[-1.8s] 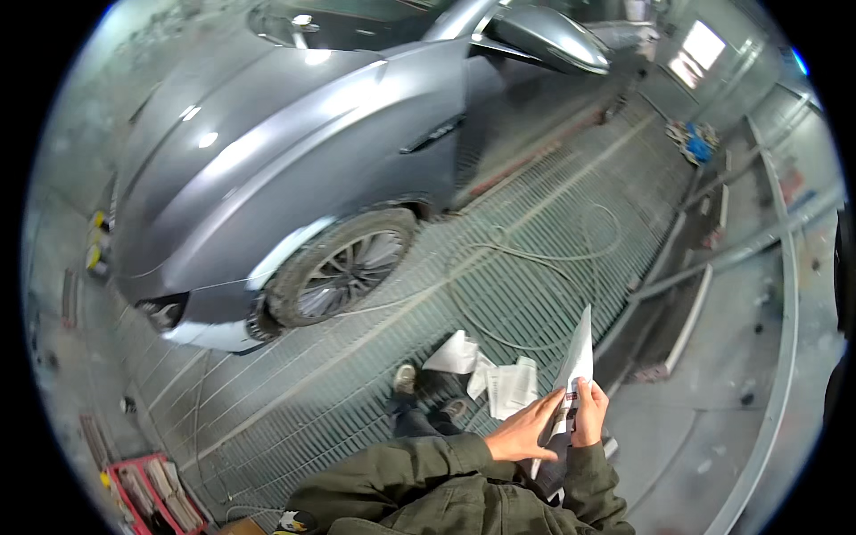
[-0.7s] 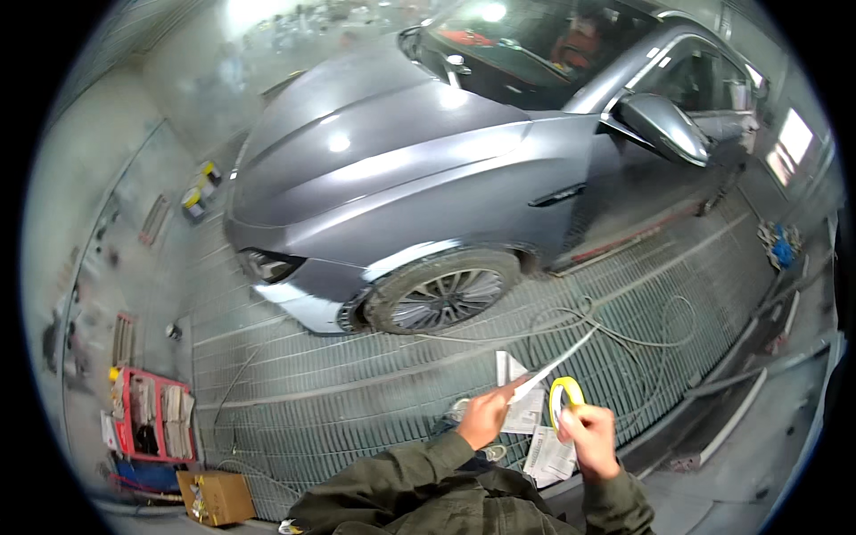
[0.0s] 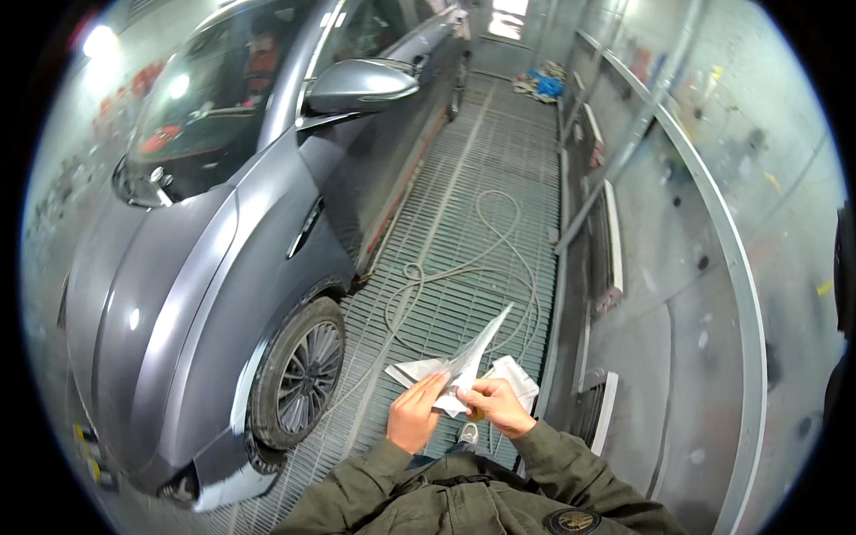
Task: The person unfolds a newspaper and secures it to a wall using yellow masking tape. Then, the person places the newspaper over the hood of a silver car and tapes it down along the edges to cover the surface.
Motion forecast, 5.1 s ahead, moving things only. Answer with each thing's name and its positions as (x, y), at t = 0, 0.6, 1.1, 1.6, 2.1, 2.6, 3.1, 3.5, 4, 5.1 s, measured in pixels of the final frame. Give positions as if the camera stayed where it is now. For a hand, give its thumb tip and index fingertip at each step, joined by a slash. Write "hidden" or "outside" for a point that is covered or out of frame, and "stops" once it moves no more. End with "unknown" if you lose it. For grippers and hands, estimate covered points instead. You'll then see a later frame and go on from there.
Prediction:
large newspaper sheet: (468, 364) (480, 399) (560, 509) outside outside outside outside hidden hidden hidden
yellow masking tape roll: (476, 412) (597, 438) (547, 533) outside outside outside hidden outside hidden hidden
left hand: (442, 403)/(444, 375) (399, 361)/(397, 369) (502, 509)/(526, 504) outside/(545, 515) (554, 504)/(572, 464) outside/(594, 524) outside unknown
right hand: (459, 394)/(456, 400) (563, 438)/(568, 437) outside outside outside outside unknown

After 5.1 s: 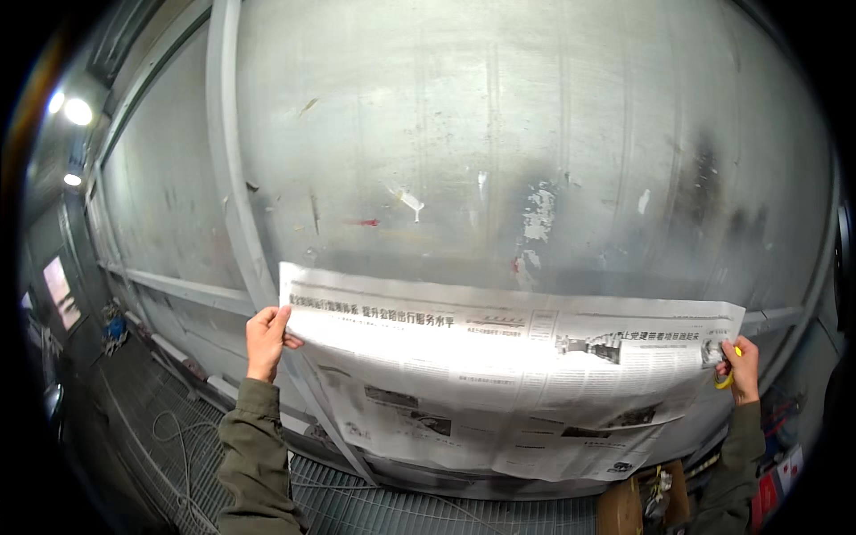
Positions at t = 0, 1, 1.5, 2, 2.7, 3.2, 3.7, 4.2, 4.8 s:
large newspaper sheet: (515, 381) (534, 370) (528, 368) (548, 309) (547, 310) (548, 308) (550, 308) (541, 307) (547, 302)
yellow masking tape roll: (729, 368) (722, 370) (744, 352) (764, 255) (760, 258) (778, 280) (625, 248) (755, 283) (562, 230)
left hand: (285, 307)/(293, 318) (273, 313)/(271, 304) (283, 311)/(284, 314) (313, 191)/(313, 197) (405, 218)/(359, 187) (511, 256)/(521, 222) (507, 255)/(535, 221) (495, 255)/(522, 223) (499, 251)/(512, 208)
right hand: (724, 341)/(723, 348) (714, 361)/(721, 356) (726, 358)/(724, 361) (731, 238)/(733, 244) (729, 230)/(730, 241) (746, 238)/(749, 246) (574, 231)/(576, 199) (727, 255)/(741, 239) (604, 195)/(567, 175)

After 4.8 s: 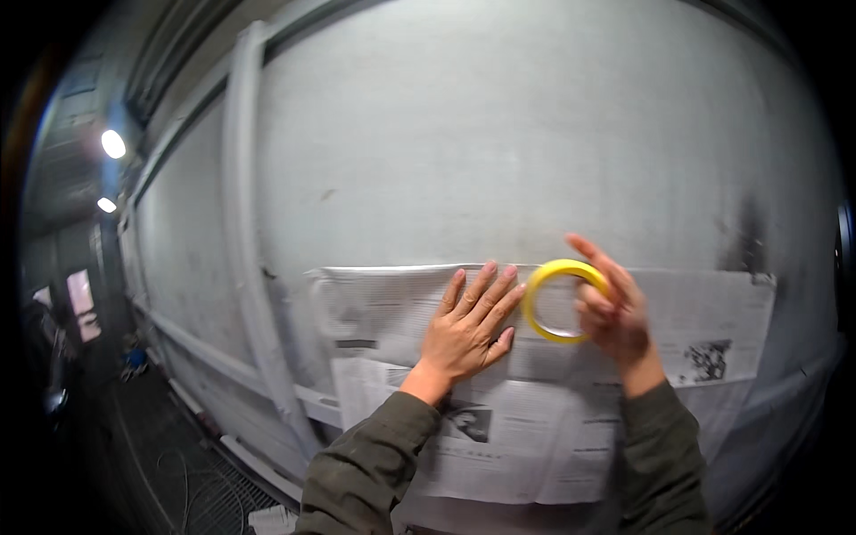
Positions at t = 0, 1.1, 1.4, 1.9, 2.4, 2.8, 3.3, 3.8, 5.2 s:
yellow masking tape roll: (566, 301) (525, 329) (517, 333) (513, 323) (510, 319) (508, 323) (503, 327) (500, 350) (516, 315)
left hand: (500, 329)/(512, 282) (519, 334)/(477, 309) (547, 360)/(485, 307) (522, 359)/(503, 279) (536, 368)/(477, 277) (539, 366)/(471, 290) (537, 361)/(471, 288) (516, 385)/(492, 311) (488, 348)/(486, 335)
right hand: (609, 256)/(568, 239) (557, 366)/(515, 332) (541, 372)/(522, 363) (539, 367)/(514, 351) (538, 364)/(519, 346) (543, 365)/(519, 347) (548, 364)/(518, 339) (536, 361)/(517, 320) (521, 372)/(529, 349)

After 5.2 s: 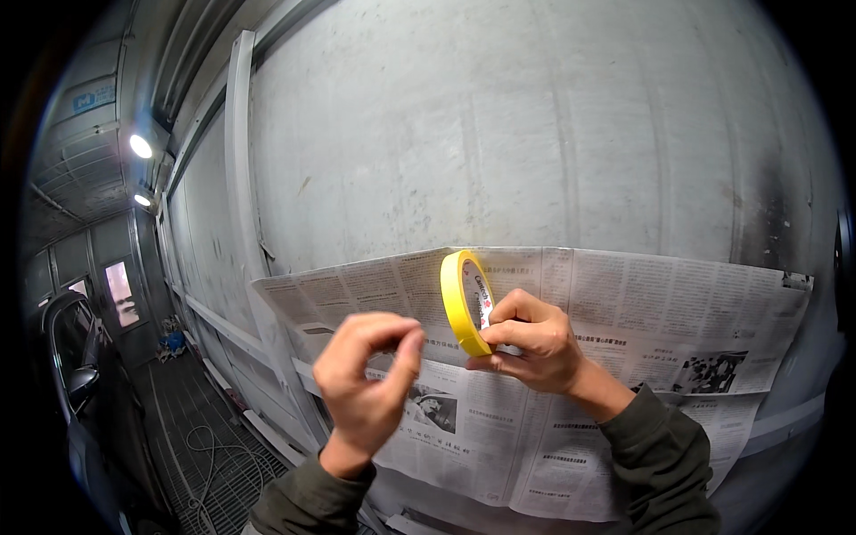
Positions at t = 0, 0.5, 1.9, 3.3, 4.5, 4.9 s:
large newspaper sheet: (530, 391) (530, 391) (530, 391) (479, 366) (559, 375) (562, 376)
yellow masking tape roll: (468, 302) (475, 303) (503, 312) (608, 259) (789, 240) (822, 257)
left hand: (415, 337)/(409, 322) (447, 349)/(445, 343) (379, 280)/(382, 284) (339, 253)/(326, 232) (702, 346)/(711, 273) (755, 342)/(771, 279)
right hand: (471, 366)/(479, 342) (470, 361)/(484, 343) (554, 301)/(528, 263) (654, 222)/(627, 208) (774, 275)/(772, 225) (810, 260)/(803, 260)

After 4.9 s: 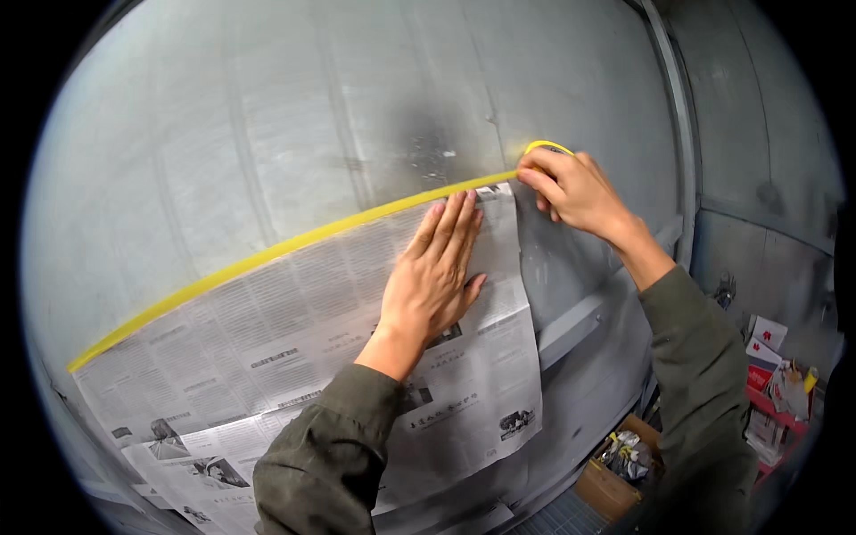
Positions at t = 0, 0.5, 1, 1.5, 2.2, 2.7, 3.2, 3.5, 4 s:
large newspaper sheet: (321, 388) (347, 381) (359, 402) (323, 399) (281, 406) (260, 418) (298, 395) (318, 383) (333, 373)
yellow masking tape roll: (547, 160) (533, 174) (516, 189) (524, 189) (520, 186) (512, 182) hidden hidden hidden
left hand: (484, 275)/(474, 210) (504, 266)/(508, 209) (478, 293)/(490, 255) (279, 417)/(256, 381) (165, 392)/(106, 367) (105, 377)/(79, 362) (395, 338)/(368, 267) (482, 292)/(475, 223) unknown
right hand: (526, 171)/(519, 174) (538, 173)/(551, 183) (489, 206)/(484, 200) (502, 195)/(501, 191) (506, 192)/(507, 189) (505, 190)/(506, 187) (524, 172)/(528, 178) (535, 175)/(537, 181) (513, 179)/(519, 182)

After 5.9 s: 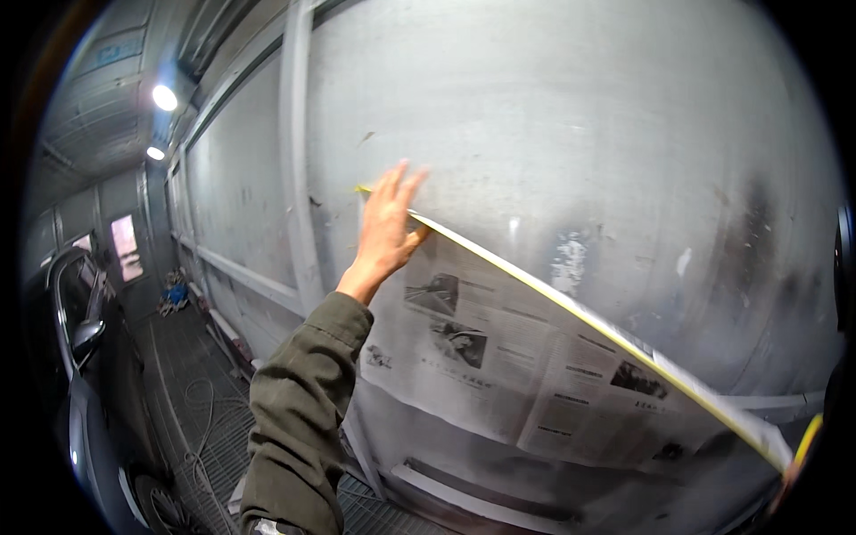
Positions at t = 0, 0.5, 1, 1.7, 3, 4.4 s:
large newspaper sheet: (548, 354) (352, 398) (224, 462) (154, 446) hidden hidden
yellow masking tape roll: hidden hidden (233, 264) (127, 364) (135, 487) (104, 400)
left hand: (429, 217)/(423, 176) (290, 411)/(289, 397) outside (151, 423)/(154, 429) unknown

